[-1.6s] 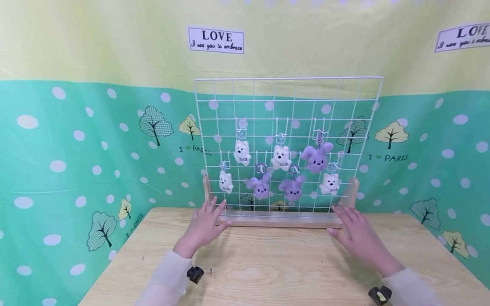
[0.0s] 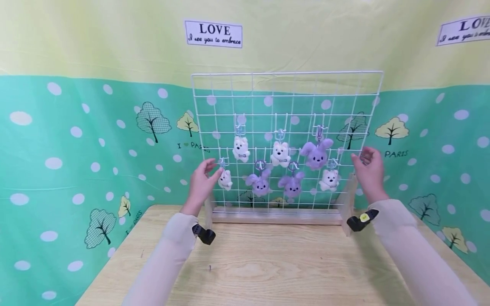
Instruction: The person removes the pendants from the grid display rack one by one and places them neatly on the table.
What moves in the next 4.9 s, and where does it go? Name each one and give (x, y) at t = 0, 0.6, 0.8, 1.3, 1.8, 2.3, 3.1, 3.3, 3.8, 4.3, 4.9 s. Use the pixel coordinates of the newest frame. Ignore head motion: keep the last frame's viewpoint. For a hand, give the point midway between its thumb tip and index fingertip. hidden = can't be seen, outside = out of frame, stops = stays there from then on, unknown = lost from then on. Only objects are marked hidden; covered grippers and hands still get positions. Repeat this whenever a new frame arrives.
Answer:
white plush bear pendant: (225, 179) (225, 179) (225, 179) (226, 179) (226, 179) (224, 181) (223, 189) (223, 193) (218, 208) (212, 229) (207, 242)
left hand: (215, 164) (218, 162) (218, 163) (222, 164) (222, 165) (220, 166) (218, 174) (217, 179) (211, 195) (207, 217) (203, 230)
right hand: (360, 149) (352, 154) (352, 156) stops

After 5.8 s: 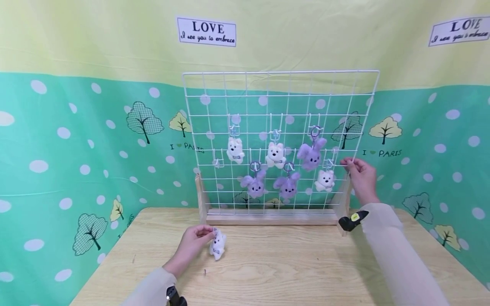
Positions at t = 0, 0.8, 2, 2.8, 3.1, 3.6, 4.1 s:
left hand: (212, 235) (215, 229) (214, 179) (226, 138) (229, 132) (232, 130) (234, 129)

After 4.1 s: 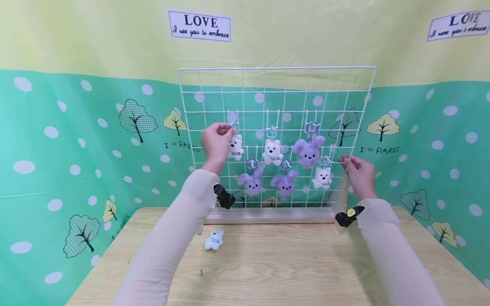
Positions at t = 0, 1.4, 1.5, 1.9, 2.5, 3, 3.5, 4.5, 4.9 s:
white plush bear pendant: (236, 148) (234, 151) (232, 150) (231, 152) (233, 179) (232, 213) (230, 246) stops
left hand: (229, 126) (229, 129) (228, 129) (227, 130) (228, 159) (228, 199) (224, 232) (227, 229) (228, 227)

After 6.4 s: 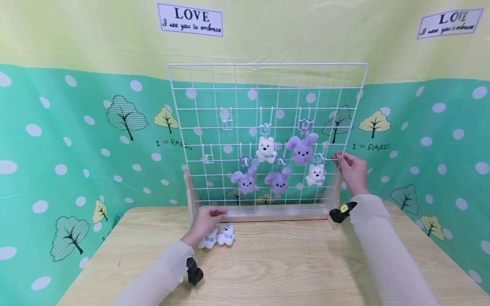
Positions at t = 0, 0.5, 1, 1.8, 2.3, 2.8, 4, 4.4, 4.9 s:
purple plush bunny pendant: (246, 182) (246, 182) (246, 182) (247, 181) (246, 182) (249, 189) (246, 246) (245, 248) (248, 243)
left hand: (223, 215) (230, 185) (236, 165) (239, 160) (238, 162) (240, 167) (237, 227) (237, 231) (242, 221)

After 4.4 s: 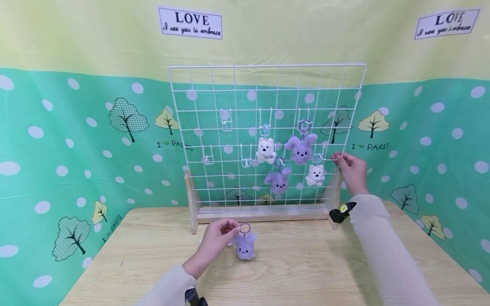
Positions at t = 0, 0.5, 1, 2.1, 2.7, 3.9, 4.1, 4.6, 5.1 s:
purple plush bunny pendant: (245, 247) (249, 242) (249, 239) stops
left hand: (237, 231) (243, 221) (240, 220) (241, 220) (255, 196) (264, 131) (264, 130) stops

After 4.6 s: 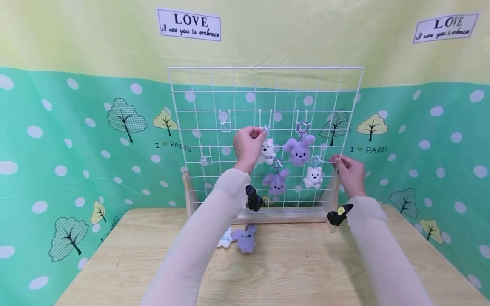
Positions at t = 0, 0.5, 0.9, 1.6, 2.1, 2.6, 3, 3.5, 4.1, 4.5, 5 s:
white plush bear pendant: (267, 151) (269, 151) (269, 149) (270, 152) (268, 175) (264, 203) (259, 224) (254, 253) (261, 245) (264, 245) (265, 256)
left hand: (263, 131) (265, 130) (266, 130) (267, 131) (266, 154) (261, 184) (257, 211) (254, 238) (265, 234) (262, 234) (263, 241)

